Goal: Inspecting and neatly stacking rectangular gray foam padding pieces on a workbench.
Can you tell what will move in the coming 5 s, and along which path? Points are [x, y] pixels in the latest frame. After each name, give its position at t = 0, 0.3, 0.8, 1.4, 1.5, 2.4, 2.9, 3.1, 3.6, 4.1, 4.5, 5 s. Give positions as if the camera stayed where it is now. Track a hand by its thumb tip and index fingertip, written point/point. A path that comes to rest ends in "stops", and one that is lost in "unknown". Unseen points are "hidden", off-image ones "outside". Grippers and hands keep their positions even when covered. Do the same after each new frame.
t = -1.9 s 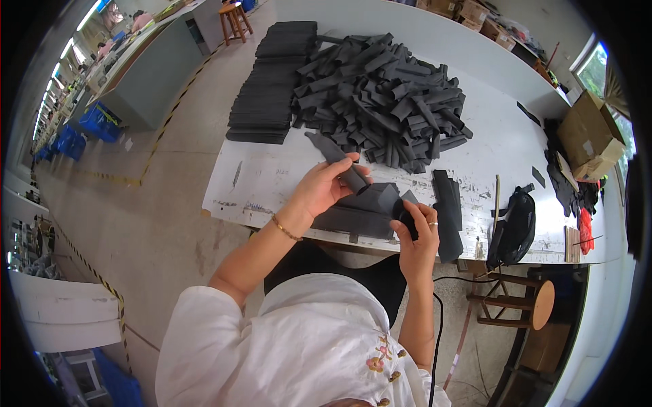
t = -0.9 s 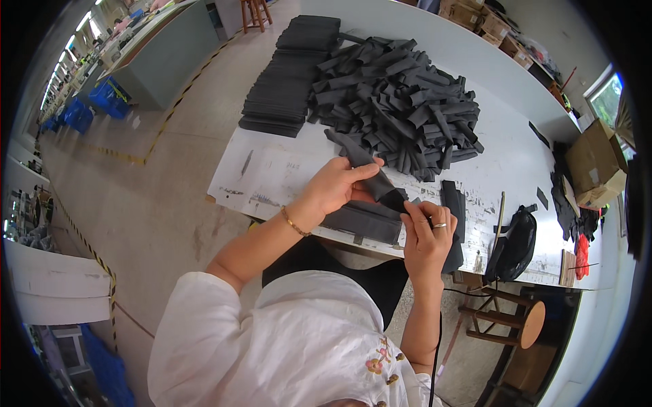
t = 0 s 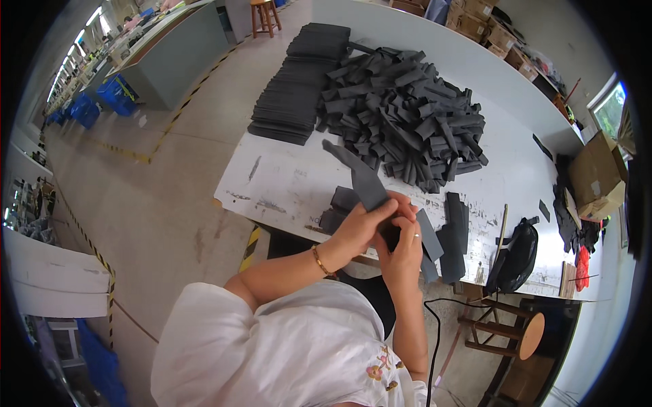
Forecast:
dark gray fabric sleeve: [365, 180] [358, 184] [354, 188] [360, 185] [362, 185] [373, 206] stops
dark gray fabric sleeve: hidden hidden hidden hidden hidden hidden hidden hidden [367, 129] [377, 148] [379, 158] [386, 162]
gray foam padding insert: hidden hidden hidden hidden hidden [435, 249] [417, 231] [419, 231] [453, 213] [407, 213] [407, 214] [415, 208]
left hand: [391, 199]/[405, 199] [391, 203]/[404, 198] [379, 193]/[398, 192] [362, 172]/[385, 164] [366, 175]/[391, 167] [351, 186]/[350, 180] [406, 126]/[409, 119] [396, 136]/[391, 134] [363, 121]/[372, 128] [384, 150]/[388, 152] [386, 159]/[391, 156] [392, 167]/[397, 149]
right hand: [385, 237]/[399, 224] [388, 237]/[394, 231] [391, 232]/[398, 234] [404, 225]/[411, 221] [405, 221]/[412, 216] [403, 215]/[409, 219] [415, 256]/[420, 247] [415, 240]/[432, 230] [451, 225]/[456, 217] [399, 227]/[413, 216] [405, 224]/[414, 208] [415, 218]/[419, 205]

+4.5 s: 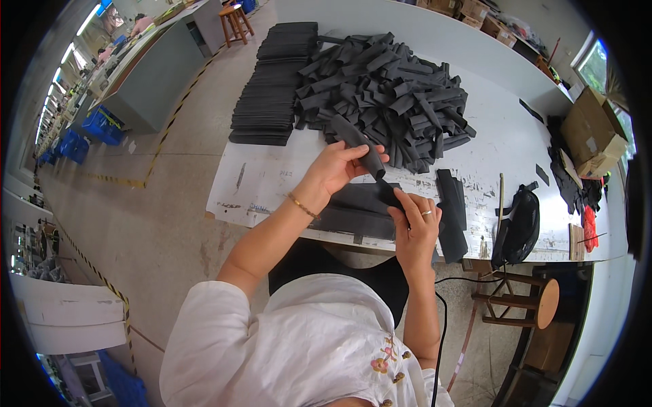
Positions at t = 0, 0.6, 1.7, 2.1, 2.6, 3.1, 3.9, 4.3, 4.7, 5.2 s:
dark gray fabric sleeve: [358, 146] [364, 148] [343, 150] [350, 146] [347, 158] [349, 169] [352, 174] [364, 178] [359, 195] [364, 197]
left hand: [365, 146]/[370, 141] [371, 153]/[374, 133] [381, 167]/[396, 170] [384, 162]/[393, 168] [370, 159]/[387, 160] [368, 167]/[385, 168] [358, 163]/[387, 154] [347, 152]/[357, 143] [334, 183]/[334, 167] [385, 127]/[382, 126]
right hand: [393, 208]/[399, 190] [402, 201]/[404, 186] [381, 207]/[387, 200] [386, 215]/[391, 213] [385, 211]/[391, 208] [382, 210]/[388, 208] [406, 200]/[402, 200] [414, 192]/[411, 199] [401, 194]/[402, 196] [413, 239]/[422, 230]

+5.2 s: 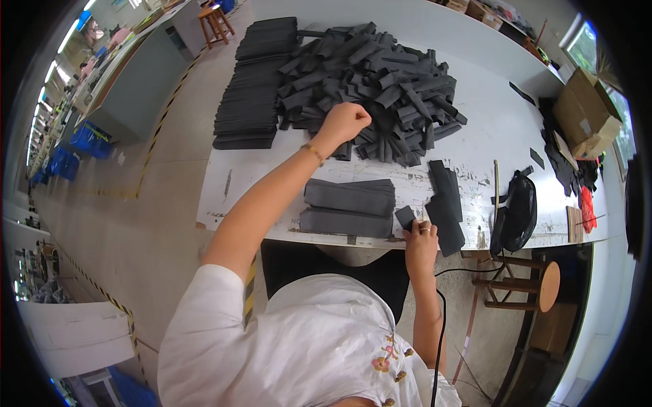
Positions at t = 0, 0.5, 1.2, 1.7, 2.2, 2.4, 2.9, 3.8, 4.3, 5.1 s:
dark gray fabric sleeve: hidden hidden [339, 143] [344, 140] [350, 146] [354, 149] [351, 149] [330, 157] [339, 161] [336, 174]
gray foam padding insert: [406, 219] [403, 218] [441, 194] [398, 201] [384, 190] [383, 183] [389, 183] hidden hidden hidden
left hand: [368, 120]/[366, 120] [364, 117]/[362, 121] [331, 125]/[334, 128] [350, 147]/[350, 132] [354, 147]/[359, 142] [359, 151]/[366, 148] [369, 165]/[362, 145] [375, 171]/[391, 172] [359, 150]/[376, 148] [358, 167]/[376, 163]
right hand: [407, 233]/[416, 223] [407, 232]/[408, 230] [450, 189]/[455, 186] [389, 210]/[403, 207] [387, 204]/[395, 185] [391, 196]/[395, 180] [393, 193]/[396, 176] [374, 212]/[381, 205] [384, 209]/[391, 207] [381, 207]/[387, 205]

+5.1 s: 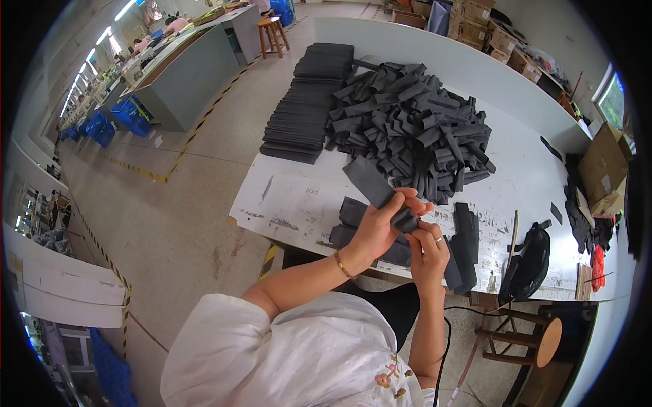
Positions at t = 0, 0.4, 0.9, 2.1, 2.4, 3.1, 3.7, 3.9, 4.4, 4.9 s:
dark gray fabric sleeve: [380, 193] [383, 193] [389, 211] [397, 224] stops
dark gray fabric sleeve: hidden hidden hidden hidden [400, 170] [383, 166] [391, 174] [388, 168] [374, 178] [379, 186]
gray foam padding insert: hidden hidden hidden [435, 250] [431, 254] [424, 228] [429, 216] [423, 216] [411, 233] [417, 228]
left hand: [397, 194]/[413, 193] [381, 175]/[403, 168] [365, 181]/[370, 174] [414, 169]/[409, 169] [401, 166]/[406, 168] [396, 165]/[401, 168] [410, 184]/[407, 179] [418, 193]/[406, 170] [407, 190]/[419, 193] [400, 183]/[414, 183]
right hand: [410, 234]/[415, 233] [422, 229]/[427, 229] [429, 221]/[428, 226] [435, 262]/[439, 260] [428, 271]/[433, 266] [422, 243]/[435, 222] [433, 229]/[438, 212] [417, 226]/[433, 205] [404, 239]/[417, 228] [412, 240]/[416, 237]

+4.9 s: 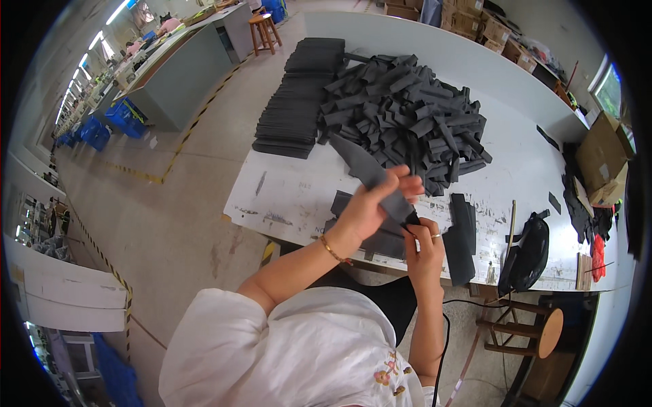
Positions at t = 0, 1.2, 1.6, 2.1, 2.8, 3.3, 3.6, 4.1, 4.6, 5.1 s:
dark gray fabric sleeve: [373, 178] [383, 188] [389, 207] [375, 213] [389, 217] stops
dark gray fabric sleeve: hidden hidden hidden hidden hidden [385, 158] [388, 169] [388, 169] [396, 178] [383, 177]
gray foam padding insert: hidden hidden hidden hidden [439, 245] [448, 220] [420, 226] [421, 231] [422, 215] [415, 233]
left hand: [393, 174]/[407, 174] [390, 175]/[410, 169] [357, 171]/[362, 162] [345, 188]/[346, 182] [408, 160]/[402, 161] [379, 153]/[380, 155] [390, 157]/[391, 163] [400, 168]/[396, 164] [408, 178]/[401, 168] [415, 186]/[428, 187]
right hand: [407, 232]/[411, 229] [417, 221]/[421, 224] [428, 213]/[426, 219] [412, 222]/[422, 220] [436, 258]/[439, 253] [446, 224]/[457, 222] [412, 238]/[428, 233] [412, 241]/[428, 226] [427, 224]/[431, 218] [405, 236]/[424, 221]

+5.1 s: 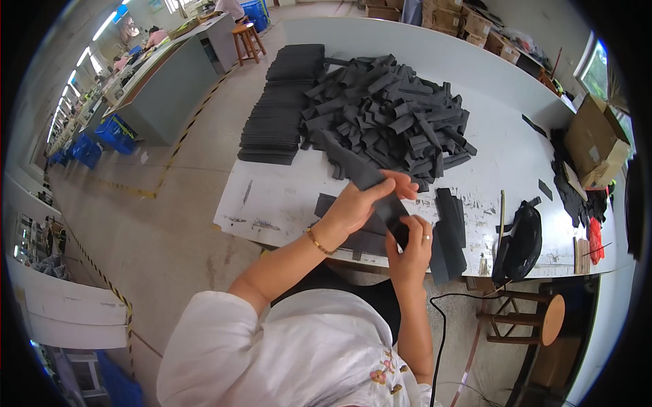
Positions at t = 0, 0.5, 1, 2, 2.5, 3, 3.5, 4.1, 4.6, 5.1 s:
dark gray fabric sleeve: [362, 175] [360, 175] [364, 176] [356, 172] [362, 204] [349, 239] [362, 240] [367, 245] stops
stack of flat gray pads: [326, 208] [326, 208] [326, 208] [326, 208] [326, 208] [326, 208] [326, 208] [330, 202] [337, 210] [340, 215]
left hand: [393, 181]/[407, 181] [397, 194]/[413, 192] [381, 169]/[400, 169] [358, 155]/[383, 146] [337, 172]/[350, 172] [319, 227]/[315, 221] [364, 214]/[364, 196] [363, 215]/[363, 198] [362, 256]/[369, 242] [365, 254]/[369, 244]
right hand: [389, 233]/[406, 216] [386, 228]/[395, 217] [405, 222]/[409, 220] [398, 208]/[405, 213] [404, 214]/[405, 219] [383, 240]/[393, 241] [386, 237]/[395, 237] [368, 209]/[374, 193] [377, 229]/[381, 193] [379, 232]/[387, 208]

